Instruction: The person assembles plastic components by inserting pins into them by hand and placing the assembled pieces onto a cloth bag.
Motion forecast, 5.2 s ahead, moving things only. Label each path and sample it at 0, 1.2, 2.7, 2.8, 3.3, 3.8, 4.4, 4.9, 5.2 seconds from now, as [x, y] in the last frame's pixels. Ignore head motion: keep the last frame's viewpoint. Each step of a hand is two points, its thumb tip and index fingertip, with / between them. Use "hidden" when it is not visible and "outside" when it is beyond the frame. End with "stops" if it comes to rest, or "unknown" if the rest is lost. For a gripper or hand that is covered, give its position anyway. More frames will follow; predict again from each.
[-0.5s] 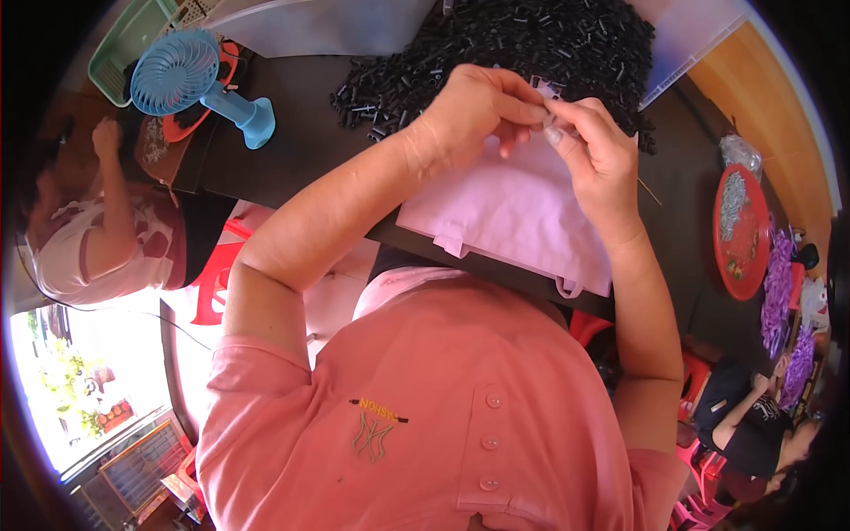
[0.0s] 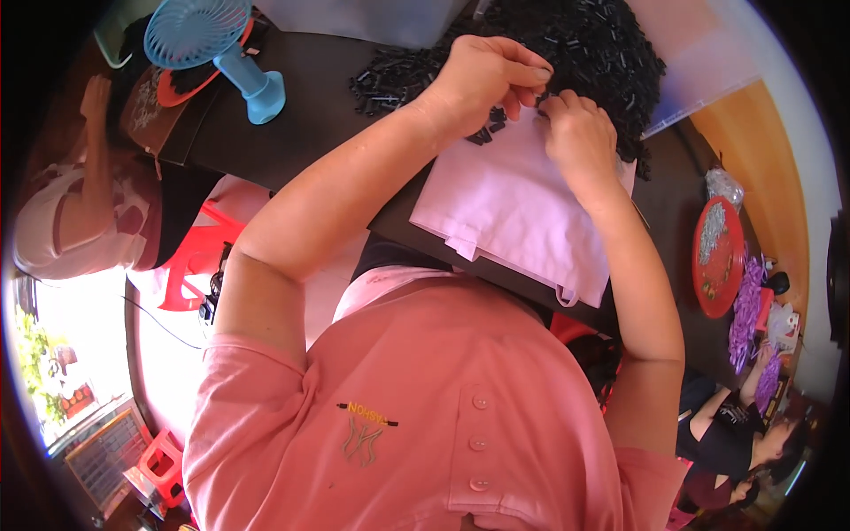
small black plastic component: [549, 72] [576, 124] [571, 122] [569, 116] hidden hidden hidden hidden hidden
left hand: [547, 76]/[549, 76] [570, 133]/[568, 126] [566, 129]/[563, 125] [559, 123]/[559, 123] [567, 113]/[569, 130] [581, 130]/[576, 137] [555, 61]/[548, 55] [559, 116]/[555, 109] [598, 98]/[599, 113]
right hand: [555, 118]/[552, 113] [589, 124]/[587, 105] [580, 124]/[580, 116] [570, 131]/[577, 115] [563, 142]/[585, 135] [566, 142]/[585, 130] [643, 120]/[652, 117] [623, 118]/[628, 112] [603, 113]/[607, 98]

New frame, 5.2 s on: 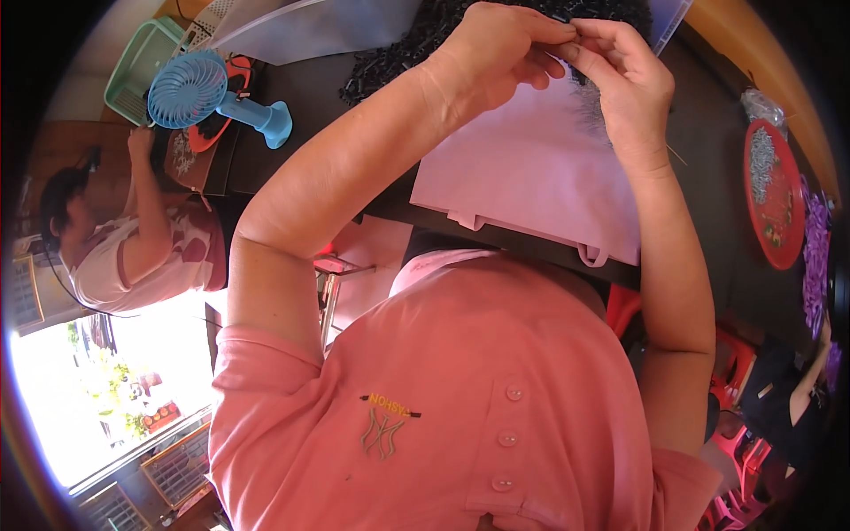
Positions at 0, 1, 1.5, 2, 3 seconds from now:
small black plastic component: hidden hidden [501, 73] [547, 52] [543, 69]
left hand: [558, 27]/[566, 43] [474, 82]/[484, 70] [496, 73]/[505, 63] [531, 44]/[548, 46] [541, 78]/[544, 69]
right hand: [569, 41]/[569, 24] [558, 58]/[556, 52] [557, 59]/[557, 54] [558, 60]/[557, 56] [563, 70]/[556, 61]

